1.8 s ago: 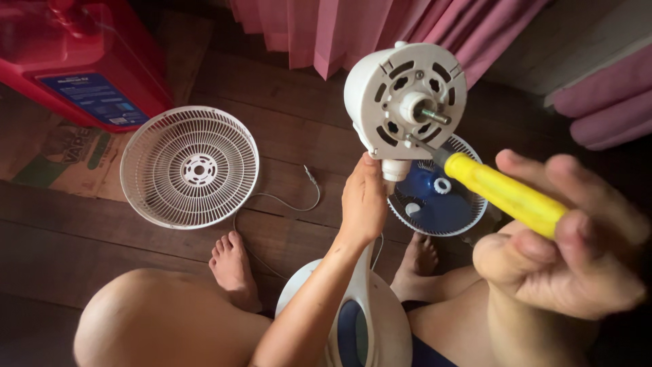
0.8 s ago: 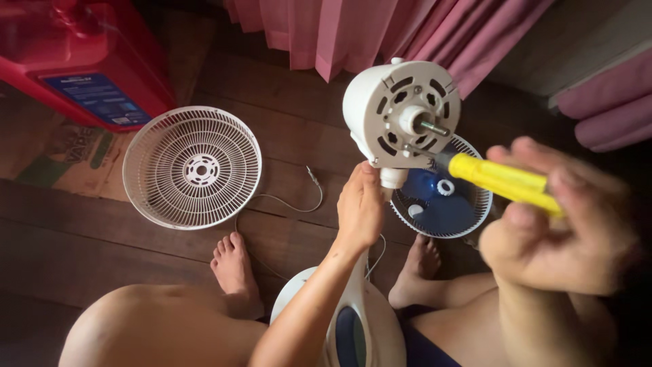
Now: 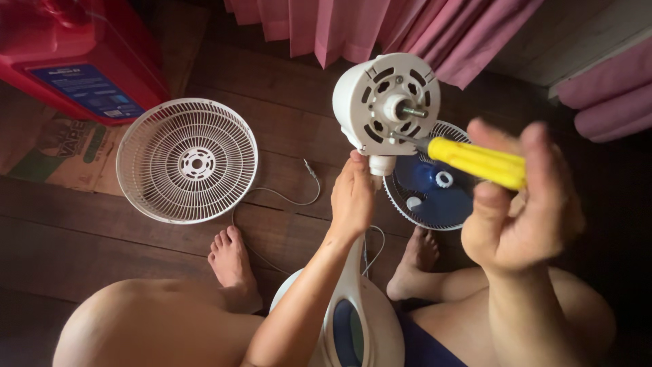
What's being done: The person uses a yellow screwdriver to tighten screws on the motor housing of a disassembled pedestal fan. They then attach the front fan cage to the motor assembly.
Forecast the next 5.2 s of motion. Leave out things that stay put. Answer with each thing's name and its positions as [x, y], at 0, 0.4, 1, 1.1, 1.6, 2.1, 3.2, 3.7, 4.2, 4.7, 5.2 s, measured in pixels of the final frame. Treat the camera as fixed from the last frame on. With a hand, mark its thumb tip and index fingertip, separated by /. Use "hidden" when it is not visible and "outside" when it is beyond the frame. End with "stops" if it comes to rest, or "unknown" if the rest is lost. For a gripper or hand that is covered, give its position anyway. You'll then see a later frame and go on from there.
yellow screwdriver: [461, 157] [464, 163] [447, 153] [459, 144] [454, 150] [455, 144] [469, 138] [452, 136] [427, 139] [417, 141] [420, 140]
left hand: [356, 153]/[378, 167] [359, 155]/[379, 167] [365, 153]/[379, 170] stops
right hand: [480, 184]/[531, 138] [463, 174]/[532, 150] [440, 176]/[456, 141] [447, 156]/[469, 136] [457, 158]/[477, 153] [448, 148]/[478, 137] [454, 145]/[485, 144] [444, 146]/[476, 141] [449, 153]/[472, 143] [457, 158]/[453, 129] [455, 153]/[461, 135]

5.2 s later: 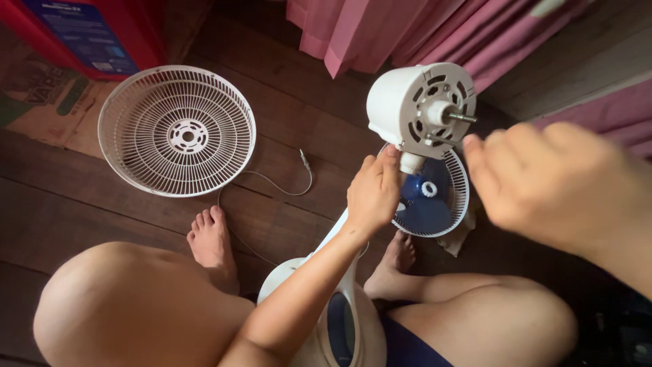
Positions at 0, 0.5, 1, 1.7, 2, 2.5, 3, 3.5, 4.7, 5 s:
yellow screwdriver: [457, 145] [476, 142] [490, 159] [455, 141] [463, 150] [480, 144] [465, 153] [477, 153] [485, 159] [516, 186]
left hand: [391, 151]/[401, 162] [388, 151]/[398, 162] [388, 151]/[399, 167] [382, 150]/[391, 173] [377, 151]/[386, 172] [377, 150]/[386, 176] [378, 150]/[385, 173] [378, 150]/[387, 176] [381, 149]/[389, 170] [381, 148]/[389, 175]
right hand: [491, 161]/[498, 146] [485, 154]/[498, 135] [474, 167]/[500, 156] [482, 166]/[501, 156] [453, 163]/[485, 163] [472, 159]/[500, 157] [473, 165]/[504, 170] [469, 166]/[500, 167] [457, 161]/[489, 171] [499, 196]/[523, 195]

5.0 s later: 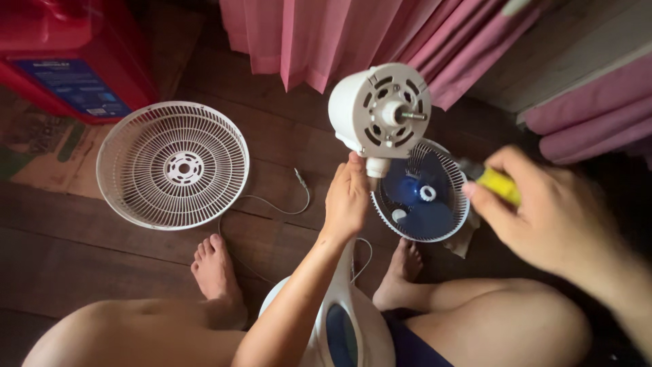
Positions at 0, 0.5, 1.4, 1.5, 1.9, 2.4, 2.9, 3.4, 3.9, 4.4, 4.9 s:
yellow screwdriver: [486, 178] [445, 234] [348, 267] [336, 259] [324, 255] [309, 249] [310, 247] [334, 224] [341, 213] [328, 197] [314, 188]
white pedestal fan body: [378, 114] [327, 95] [306, 129] [304, 134] [294, 137] [287, 130] [272, 137] [284, 141] [267, 125] [253, 121] [267, 132]
small metal screw: hidden hidden [320, 251] [320, 251] hidden hidden hidden hidden hidden [309, 166] [292, 152]
left hand: [356, 157]/[371, 181] [281, 108]/[322, 111] [303, 145]/[301, 141] [305, 146]/[304, 143] [294, 149]/[296, 151] [262, 147]/[263, 148] [204, 120]/[187, 104] [299, 95]/[277, 87] [251, 67]/[251, 78] [229, 62]/[231, 68] [241, 76]/[241, 92]
right hand: [471, 190]/[495, 187] [431, 236]/[431, 238] [339, 267]/[342, 263] [331, 260]/[332, 253] [319, 260]/[316, 259] [306, 251]/[309, 242] [308, 247]/[311, 240] [318, 207]/[321, 203] [324, 186]/[326, 182] [302, 173]/[306, 166] [286, 162]/[291, 157]

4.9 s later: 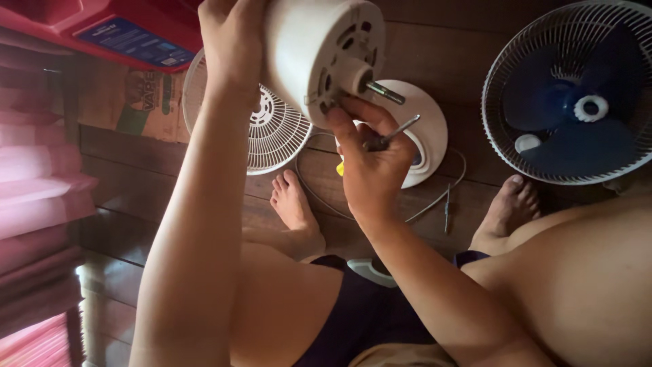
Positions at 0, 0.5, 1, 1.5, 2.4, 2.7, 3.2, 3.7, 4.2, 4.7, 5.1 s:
yellow screwdriver: [377, 144] [382, 148] [389, 147] [398, 151] [405, 151] [401, 153] [405, 148] [405, 153] [403, 157] [401, 161] [405, 156]
white pedestal fan body: [316, 59] [322, 61] [334, 60] [342, 61] [345, 62] [349, 63] stops
left hand: outside/[265, 13] outside/[279, 5] outside outside outside outside stops
right hand: [333, 114]/[340, 103] [344, 116]/[349, 101] [359, 112]/[363, 104] [365, 116]/[368, 103] [367, 121]/[372, 111] [368, 119]/[373, 112] [371, 116]/[374, 109] [370, 124]/[376, 111] stops

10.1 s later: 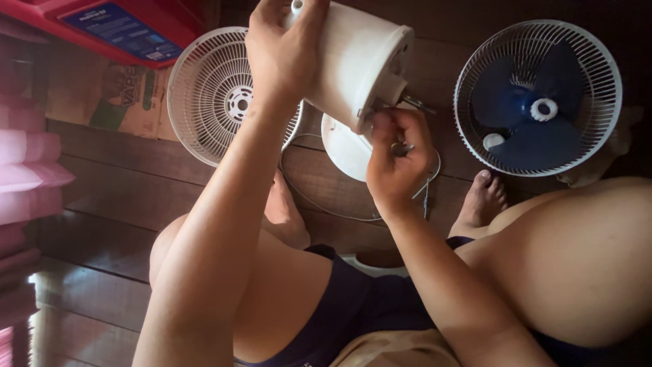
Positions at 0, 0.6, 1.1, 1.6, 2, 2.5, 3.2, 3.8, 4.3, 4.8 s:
yellow screwdriver: [399, 149] [396, 179] [440, 188] [434, 172] [436, 157] [437, 161] [433, 173] [433, 169] [439, 170] [423, 163]
white pedestal fan body: [351, 65] [352, 64] [319, 64] stops
left hand: outside outside [407, 175]/[387, 147] [388, 140]/[400, 121] [388, 135]/[404, 126] [400, 152]/[416, 141] [422, 154]/[421, 151] [420, 157]/[426, 162] [418, 156]/[421, 167] [419, 168]/[431, 168]
right hand: [377, 114]/[383, 108] [379, 165]/[393, 158] [431, 207]/[443, 176] [426, 177]/[437, 156] [429, 164]/[438, 146] [435, 169]/[441, 153] [434, 180]/[444, 163] [435, 185]/[447, 159] [447, 181]/[452, 168] [443, 180]/[449, 170]

